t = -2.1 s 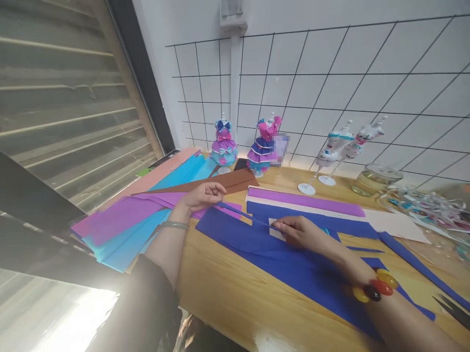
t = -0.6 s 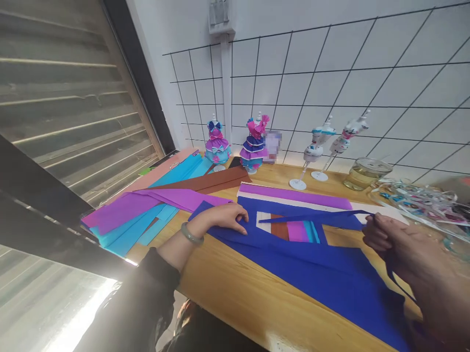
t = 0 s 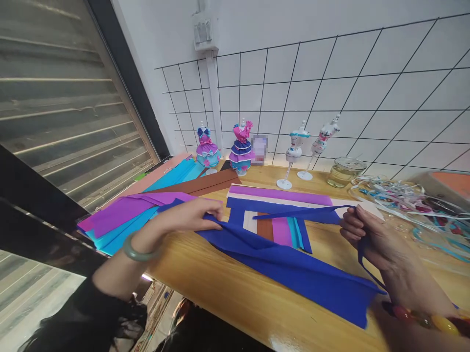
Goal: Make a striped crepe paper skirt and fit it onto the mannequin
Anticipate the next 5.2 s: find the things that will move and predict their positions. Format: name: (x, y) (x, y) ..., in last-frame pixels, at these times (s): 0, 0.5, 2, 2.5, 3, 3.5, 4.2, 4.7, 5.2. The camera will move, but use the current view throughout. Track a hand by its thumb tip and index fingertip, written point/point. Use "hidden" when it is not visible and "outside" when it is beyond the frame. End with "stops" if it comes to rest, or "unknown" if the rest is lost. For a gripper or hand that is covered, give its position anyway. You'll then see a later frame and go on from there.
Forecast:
narrow dark blue crepe paper strip: (348, 206) (333, 206) (304, 247) (303, 253) (312, 253) (334, 257) (316, 250) (267, 245) (278, 243)
wide folded dark blue crepe paper sheet: (272, 258) (179, 197) (174, 198) stops
left hand: (221, 228)/(221, 225) (164, 196)/(163, 193) (252, 249)/(253, 253) (244, 247)/(239, 250) (242, 240)/(236, 242) (242, 242)/(236, 245) (242, 243)/(239, 248) (235, 239)/(228, 246) (231, 231)/(233, 234)
right hand: (353, 206)/(355, 220) (337, 213)/(334, 225) (312, 250)/(314, 257) (305, 243)/(304, 236) (322, 232)/(319, 229) (283, 232)/(287, 221) (272, 237)/(267, 232) (270, 244)/(279, 260) (285, 246)/(297, 261)

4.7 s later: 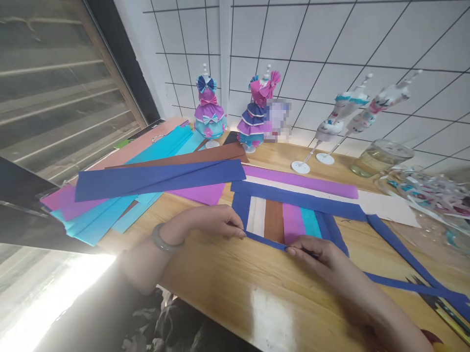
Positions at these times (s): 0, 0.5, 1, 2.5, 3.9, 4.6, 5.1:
narrow dark blue crepe paper strip: (286, 248) (301, 248) (316, 245) (314, 224) (289, 210) (294, 214) (294, 214)
left hand: (245, 237)/(234, 243) (240, 227)/(241, 229) (239, 219)/(229, 224) (227, 194)/(216, 201) (221, 190)/(212, 193) (218, 175)/(211, 166) (230, 185)/(230, 183)
right hand: (290, 248)/(298, 267) (308, 250)/(319, 268) (332, 251)/(323, 251) (369, 243)/(362, 242) (361, 223)/(360, 228) outside outside

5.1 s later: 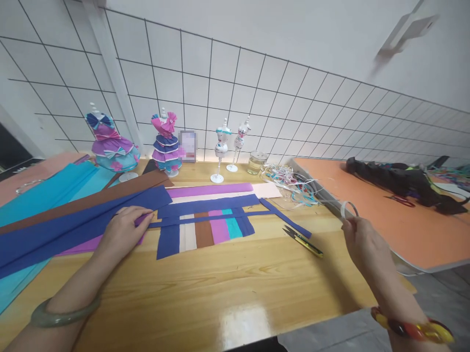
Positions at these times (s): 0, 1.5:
thin roll of white double-sided tape: (350, 215) (260, 217)
left hand: (152, 215)/(154, 213) (184, 258)/(191, 263)
right hand: (345, 224)/(343, 224) (254, 241)/(256, 239)

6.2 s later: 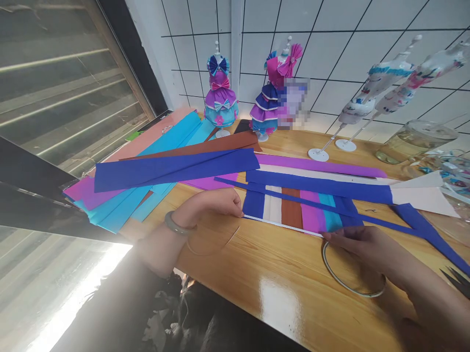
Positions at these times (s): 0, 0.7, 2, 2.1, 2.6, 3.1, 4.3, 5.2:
thin roll of white double-sided tape: hidden (353, 266) (352, 264) (351, 264) (349, 264) (348, 263) (346, 261) (344, 261)
left hand: (240, 216)/(235, 216) (241, 217)/(234, 215) (238, 215)/(233, 212) (238, 215)/(233, 213) (238, 215)/(232, 211) (241, 216)/(229, 208) (316, 271)/(309, 232) (298, 265)/(288, 224)

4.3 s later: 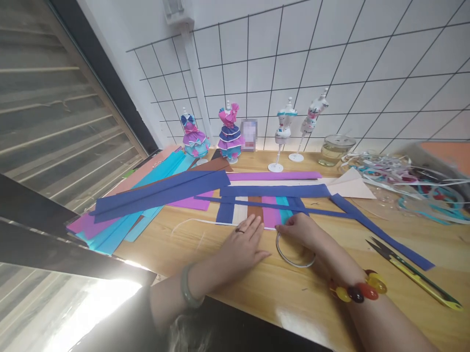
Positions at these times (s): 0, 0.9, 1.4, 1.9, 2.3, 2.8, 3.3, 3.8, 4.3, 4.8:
thin roll of white double-sided tape: (296, 246) (296, 247) (294, 247) (293, 247) (307, 244) (320, 240) (332, 242) (328, 241) stops
left hand: (270, 256)/(265, 227) (254, 253)/(249, 224) (240, 247)/(236, 222) (278, 257)/(274, 228) (275, 257)/(271, 228) (273, 257)/(269, 228) unknown
right hand: (278, 227)/(289, 236) (279, 228)/(290, 237) (277, 227)/(291, 237) (276, 228)/(290, 237) (290, 221)/(304, 233) (297, 223)/(308, 234) (307, 224)/(315, 232) stops

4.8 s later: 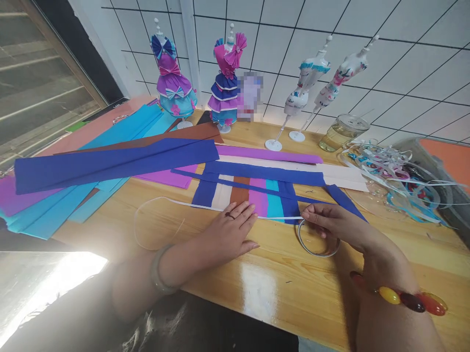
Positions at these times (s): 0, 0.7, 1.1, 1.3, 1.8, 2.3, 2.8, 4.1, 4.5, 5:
thin roll of white double-sided tape: (319, 236) (321, 237) (322, 238) (320, 239) (319, 241) (319, 241) (319, 241) (314, 243) (317, 241) (327, 249)

